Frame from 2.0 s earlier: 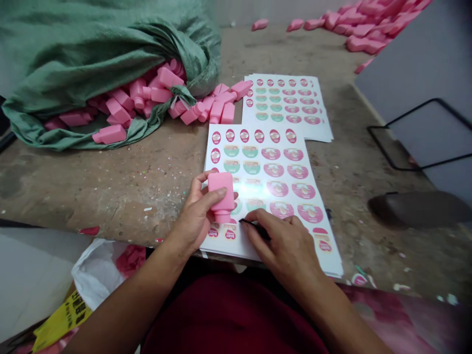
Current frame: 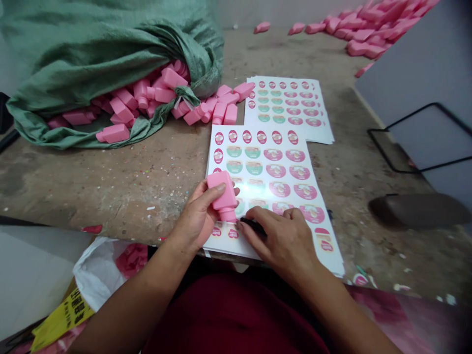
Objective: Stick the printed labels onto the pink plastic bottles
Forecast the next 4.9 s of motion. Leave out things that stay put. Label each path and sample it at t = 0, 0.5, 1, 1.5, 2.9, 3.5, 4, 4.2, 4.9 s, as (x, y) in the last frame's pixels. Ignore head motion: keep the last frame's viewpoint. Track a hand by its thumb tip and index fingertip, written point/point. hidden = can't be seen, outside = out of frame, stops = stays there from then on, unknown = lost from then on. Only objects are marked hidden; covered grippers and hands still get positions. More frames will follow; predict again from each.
pink plastic bottle: (222, 195) (231, 209) (248, 225) (250, 225) hidden hidden hidden hidden hidden
pink plastic bottle: (114, 134) (114, 134) (114, 134) (114, 134) (114, 134) (221, 183) (221, 187) stops
black tweezers: (254, 226) (296, 218) (299, 219) (296, 218) (265, 212) (252, 230) (252, 229) (251, 230) (247, 229)
pink and cream label: (233, 231) (253, 226) (252, 222) (252, 224) hidden hidden hidden hidden hidden
pink and cream label: (217, 231) (217, 231) (217, 231) (217, 231) (217, 231) (217, 231) (217, 231) (217, 231) (226, 234)
left hand: (226, 185)/(223, 176) (238, 190)/(231, 181) (237, 186)/(248, 189) (259, 204)/(249, 191) (122, 128)/(116, 123) (222, 174)/(227, 170) (233, 188)/(227, 175) (235, 188)/(228, 176) (231, 184)/(228, 176)
right hand: (243, 218)/(248, 223) (267, 209)/(274, 221) (266, 209)/(269, 219) (264, 208)/(266, 216) (253, 215)/(249, 210) (243, 226)/(240, 226) (244, 223)/(242, 227) (244, 224)/(243, 227) (235, 222)/(243, 228)

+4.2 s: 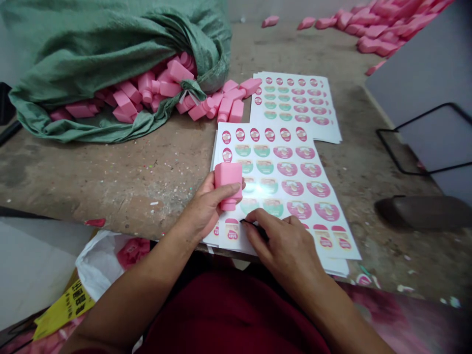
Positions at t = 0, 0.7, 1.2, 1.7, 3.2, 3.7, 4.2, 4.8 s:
pink plastic bottle: (229, 185) (228, 185) (238, 190) (252, 206) hidden hidden hidden hidden
pink plastic bottle: (124, 115) (124, 115) (124, 115) (124, 115) (124, 115) (120, 102) (150, 117) (265, 206)
black tweezers: (257, 227) (253, 226) (308, 213) (298, 205) (374, 226) (362, 231) (350, 237) (320, 241)
pink and cream label: (232, 230) (232, 230) (261, 222) (253, 208) hidden hidden hidden hidden
left hand: (242, 185)/(235, 172) (238, 181)/(234, 172) (250, 186)/(238, 172) (236, 174)/(246, 178) (117, 223)/(109, 192) (126, 92)/(117, 88) (144, 116)/(142, 108) (295, 211)/(274, 183)
right hand: (249, 221)/(248, 225) (240, 219)/(248, 226) (269, 202)/(283, 218) (262, 195)/(276, 208) (346, 220)/(340, 222) unknown

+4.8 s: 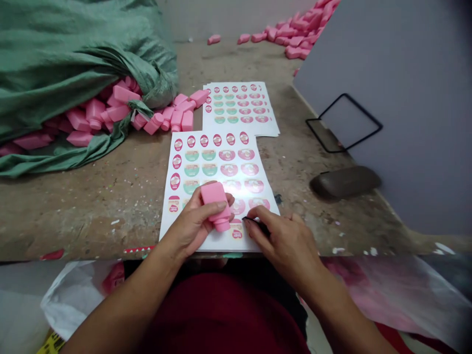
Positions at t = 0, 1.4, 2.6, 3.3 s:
pink plastic bottle: (215, 205) (214, 204) (228, 216) (162, 255)
black tweezers: (259, 225) (255, 225) (270, 208) (249, 201)
pink and cream label: (237, 230) (235, 230) (231, 219) (141, 269)
left hand: (228, 204)/(218, 182) (225, 200)/(216, 189) (224, 191)/(230, 187) (193, 256)/(184, 220)
right hand: (248, 219)/(247, 223) (242, 217)/(251, 224) (240, 200)/(254, 213) (227, 209)/(235, 199)

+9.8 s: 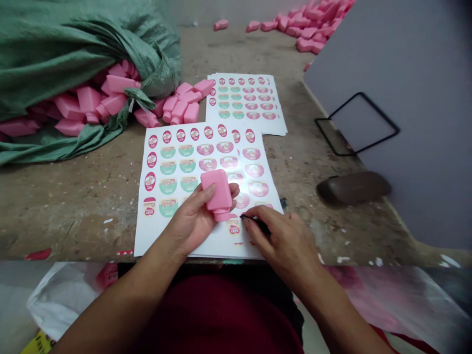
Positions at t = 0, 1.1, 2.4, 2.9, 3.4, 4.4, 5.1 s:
pink plastic bottle: (217, 194) (235, 214) (79, 305) hidden hidden hidden hidden
pink plastic bottle: (69, 127) (69, 127) (69, 127) (76, 132) (52, 128) (235, 187) (236, 189)
black tweezers: (259, 224) (290, 216) hidden hidden (290, 216) (273, 222) (270, 223)
pink and cream label: (234, 225) (242, 221) (97, 305) hidden hidden hidden hidden
left hand: (217, 186)/(223, 178) (221, 188)/(238, 188) (85, 331)/(104, 278) (77, 127)/(71, 121) (64, 126)/(37, 124) (245, 192)/(238, 178) (248, 194)/(240, 181)
right hand: (250, 218)/(246, 220) (257, 208)/(260, 219) unknown

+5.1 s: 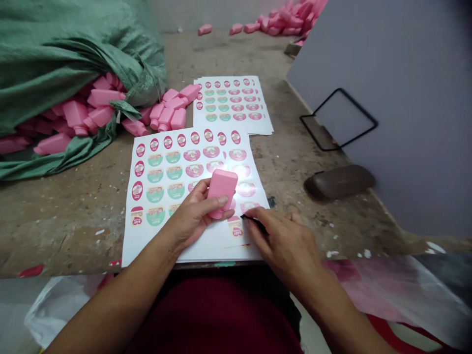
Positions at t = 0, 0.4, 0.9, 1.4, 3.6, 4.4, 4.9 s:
pink plastic bottle: (221, 193) (218, 190) (218, 194) (231, 208) hidden hidden hidden
pink plastic bottle: hidden hidden hidden hidden (62, 110) (170, 201) (75, 198)
black tweezers: (257, 223) (260, 222) (290, 217) (287, 208) (236, 211) (237, 221) (272, 183)
pink and cream label: (236, 227) (236, 227) (252, 213) (243, 216) hidden hidden hidden
left hand: (230, 197)/(224, 184) (223, 191)/(223, 181) (226, 191)/(222, 181) (215, 181)/(236, 184) (73, 105)/(63, 103) (177, 196)/(179, 186) (86, 191)/(85, 182)
right hand: (250, 218)/(246, 218) (251, 218)/(245, 217) (254, 211)/(263, 222) (253, 199)/(262, 213) (225, 214)/(227, 211) (229, 218)/(226, 217) (250, 181)/(257, 181)

